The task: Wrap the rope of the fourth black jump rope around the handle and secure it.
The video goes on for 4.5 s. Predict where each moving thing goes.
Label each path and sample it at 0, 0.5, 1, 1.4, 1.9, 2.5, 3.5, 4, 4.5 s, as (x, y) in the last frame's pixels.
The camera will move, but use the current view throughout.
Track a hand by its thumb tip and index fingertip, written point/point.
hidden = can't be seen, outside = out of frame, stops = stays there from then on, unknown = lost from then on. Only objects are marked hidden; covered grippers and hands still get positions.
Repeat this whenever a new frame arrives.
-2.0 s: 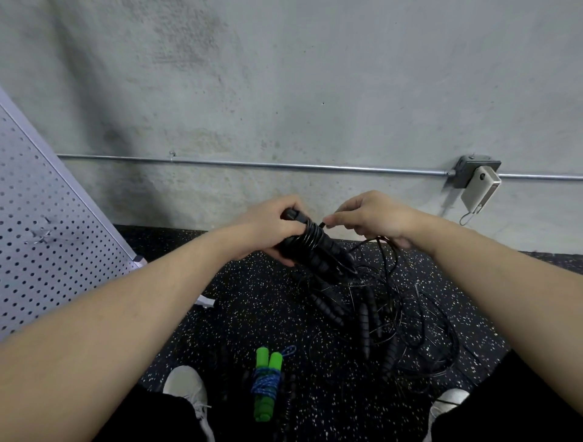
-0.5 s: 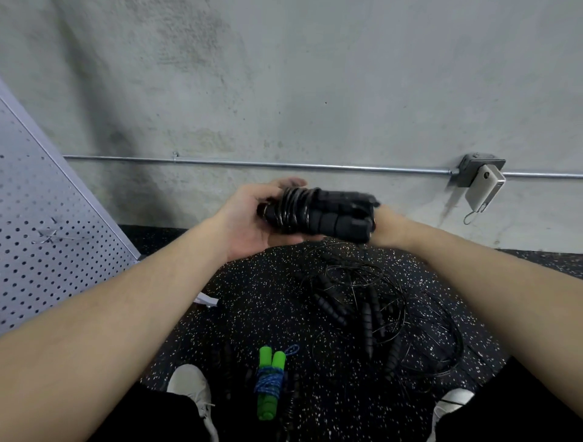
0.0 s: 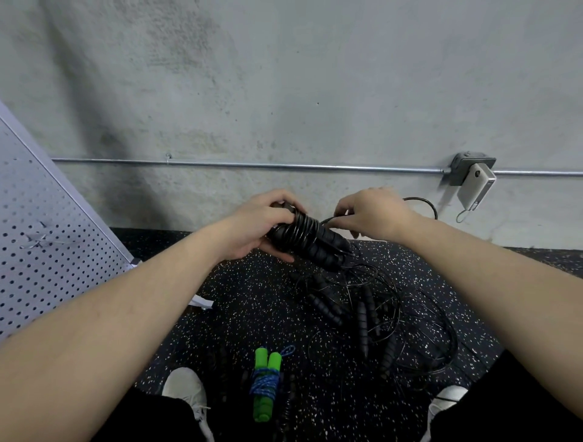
black jump rope with foam handles: (308, 239) (300, 196) (309, 186) (299, 214) (267, 200) (286, 202) (325, 257) (308, 237) (296, 226)
left hand: (295, 221)/(307, 216) (285, 191)/(292, 179) (282, 196)/(284, 184) (304, 181)/(306, 206) (269, 177)/(263, 185) (290, 182)/(283, 184) (327, 274)/(315, 244) (318, 239)/(309, 228) (321, 221)/(299, 214)
right hand: (323, 221)/(338, 224) (321, 183)/(325, 207) (322, 175)/(325, 195) (301, 196)/(314, 215) (323, 220)/(317, 223) (307, 220)/(305, 228) (321, 234)/(324, 236) (311, 227)/(309, 223) (324, 222)/(327, 223)

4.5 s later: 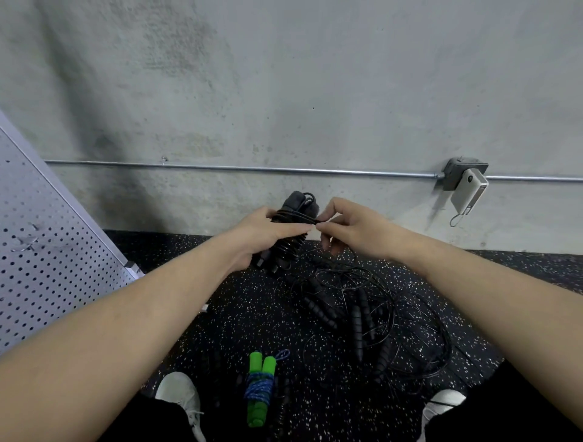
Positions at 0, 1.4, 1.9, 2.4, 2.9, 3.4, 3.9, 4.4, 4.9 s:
black jump rope with foam handles: (290, 230) (316, 250) (318, 253) (316, 236) (299, 228) (305, 225) stops
left hand: (315, 225)/(293, 218) (334, 266)/(326, 240) (335, 266)/(329, 237) (333, 232)/(324, 223) (310, 202)/(303, 212) (294, 197)/(308, 213) (316, 201)/(315, 210) (314, 207)/(309, 212) (314, 210)/(313, 211)
right hand: (318, 226)/(321, 227) (332, 212)/(335, 213) (329, 225)/(324, 225) (338, 192)/(325, 213) (335, 188)/(337, 184) (325, 207)/(335, 201) (322, 197)/(328, 193) (326, 209)/(327, 198) (324, 211)/(334, 200)

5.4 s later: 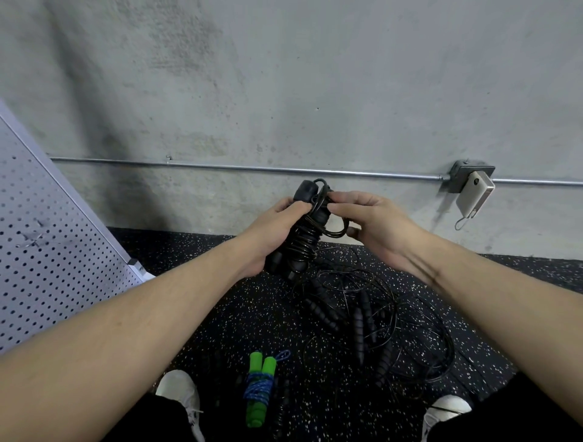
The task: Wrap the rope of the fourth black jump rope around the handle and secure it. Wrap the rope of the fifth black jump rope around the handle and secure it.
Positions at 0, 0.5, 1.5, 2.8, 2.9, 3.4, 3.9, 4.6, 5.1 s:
black jump rope with foam handles: (303, 231) (306, 226) (313, 230) (312, 259) (312, 263) (268, 317) (233, 361) (236, 388) (236, 388)
left hand: (311, 203)/(315, 208) (309, 194)/(314, 204) (312, 194)/(316, 211) (333, 257)/(322, 255) (334, 265)/(321, 260) (289, 301)/(277, 303) (246, 351)/(238, 357) (259, 329)/(252, 332) (310, 312)/(307, 312)
right hand: (326, 209)/(325, 199) (324, 204)/(325, 193) (329, 195)/(337, 189) (339, 211)/(344, 212) (347, 219)/(343, 218) (325, 292)/(323, 288) (292, 334)/(292, 334) (301, 329)/(305, 338) (327, 320)/(321, 319)

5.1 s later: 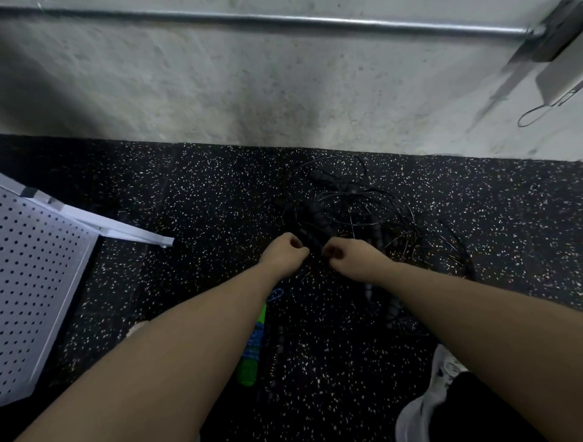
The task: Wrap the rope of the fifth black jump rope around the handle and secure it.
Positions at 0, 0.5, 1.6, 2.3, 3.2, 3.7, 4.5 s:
black jump rope with foam handles: (312, 223) (315, 219) (378, 207) (346, 83) (245, 128) (274, 224) (350, 142)
left hand: (307, 248)/(302, 248) (313, 226)/(299, 228) (451, 177)/(448, 160) outside outside (410, 177)/(393, 164) outside/(462, 6)
right hand: (330, 260)/(322, 258) (333, 254)/(325, 248) (425, 215)/(439, 170) (359, 182)/(352, 182) (364, 133)/(362, 166) (406, 56)/(387, 97) (415, 186)/(388, 185)

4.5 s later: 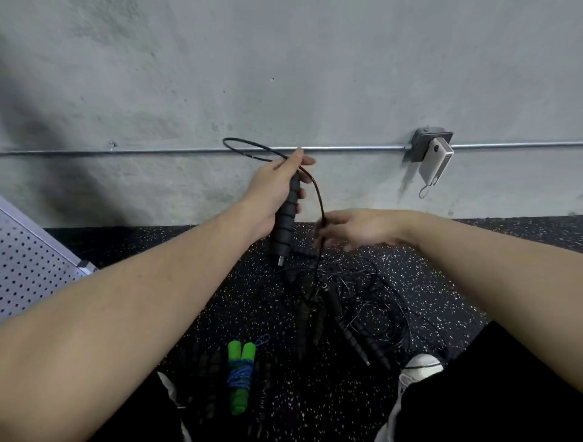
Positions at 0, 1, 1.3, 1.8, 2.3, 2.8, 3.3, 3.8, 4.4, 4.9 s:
black jump rope with foam handles: (288, 214) (322, 261) (328, 236) (327, 266) (320, 279) (328, 229) (316, 255) (326, 281) (315, 226) (320, 271)
left hand: (304, 152)/(315, 165) (364, 217)/(371, 226) (355, 179)/(366, 183) (371, 228)/(378, 221) (377, 228)/(382, 232) (345, 165)/(351, 163) (352, 210)/(348, 215) (386, 241)/(380, 254) (318, 162)/(326, 171) (376, 226)/(374, 226)
right hand: (322, 233)/(313, 234) (381, 195)/(367, 193) (356, 245)/(355, 254) (383, 159)/(367, 165) (398, 189)/(387, 206) (369, 239)/(362, 252) (377, 187)/(360, 193) (403, 174)/(384, 184) (370, 230)/(363, 245) (384, 177)/(364, 183)

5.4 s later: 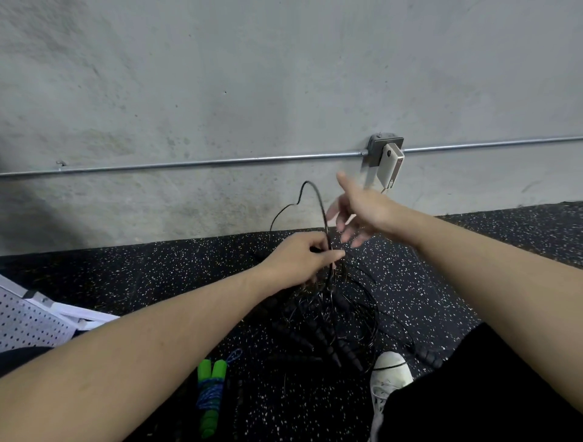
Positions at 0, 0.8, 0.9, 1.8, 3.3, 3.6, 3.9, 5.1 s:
black jump rope with foam handles: (284, 295) (264, 247) (267, 256) (287, 290) (312, 281) (301, 279) (291, 278) (285, 253)
left hand: (344, 251)/(325, 261) (274, 174)/(269, 189) (288, 191)/(284, 204) (324, 231)/(333, 229) (340, 259)/(335, 249) (329, 233)/(331, 241) (324, 208)/(331, 215) (302, 178)/(303, 182)
right hand: (338, 176)/(324, 219) (322, 208)/(315, 219) (324, 201)/(314, 210) (350, 188)/(328, 218) (337, 168)/(323, 168) (335, 195)/(319, 204) (323, 239)/(320, 231) (318, 211)/(315, 217)

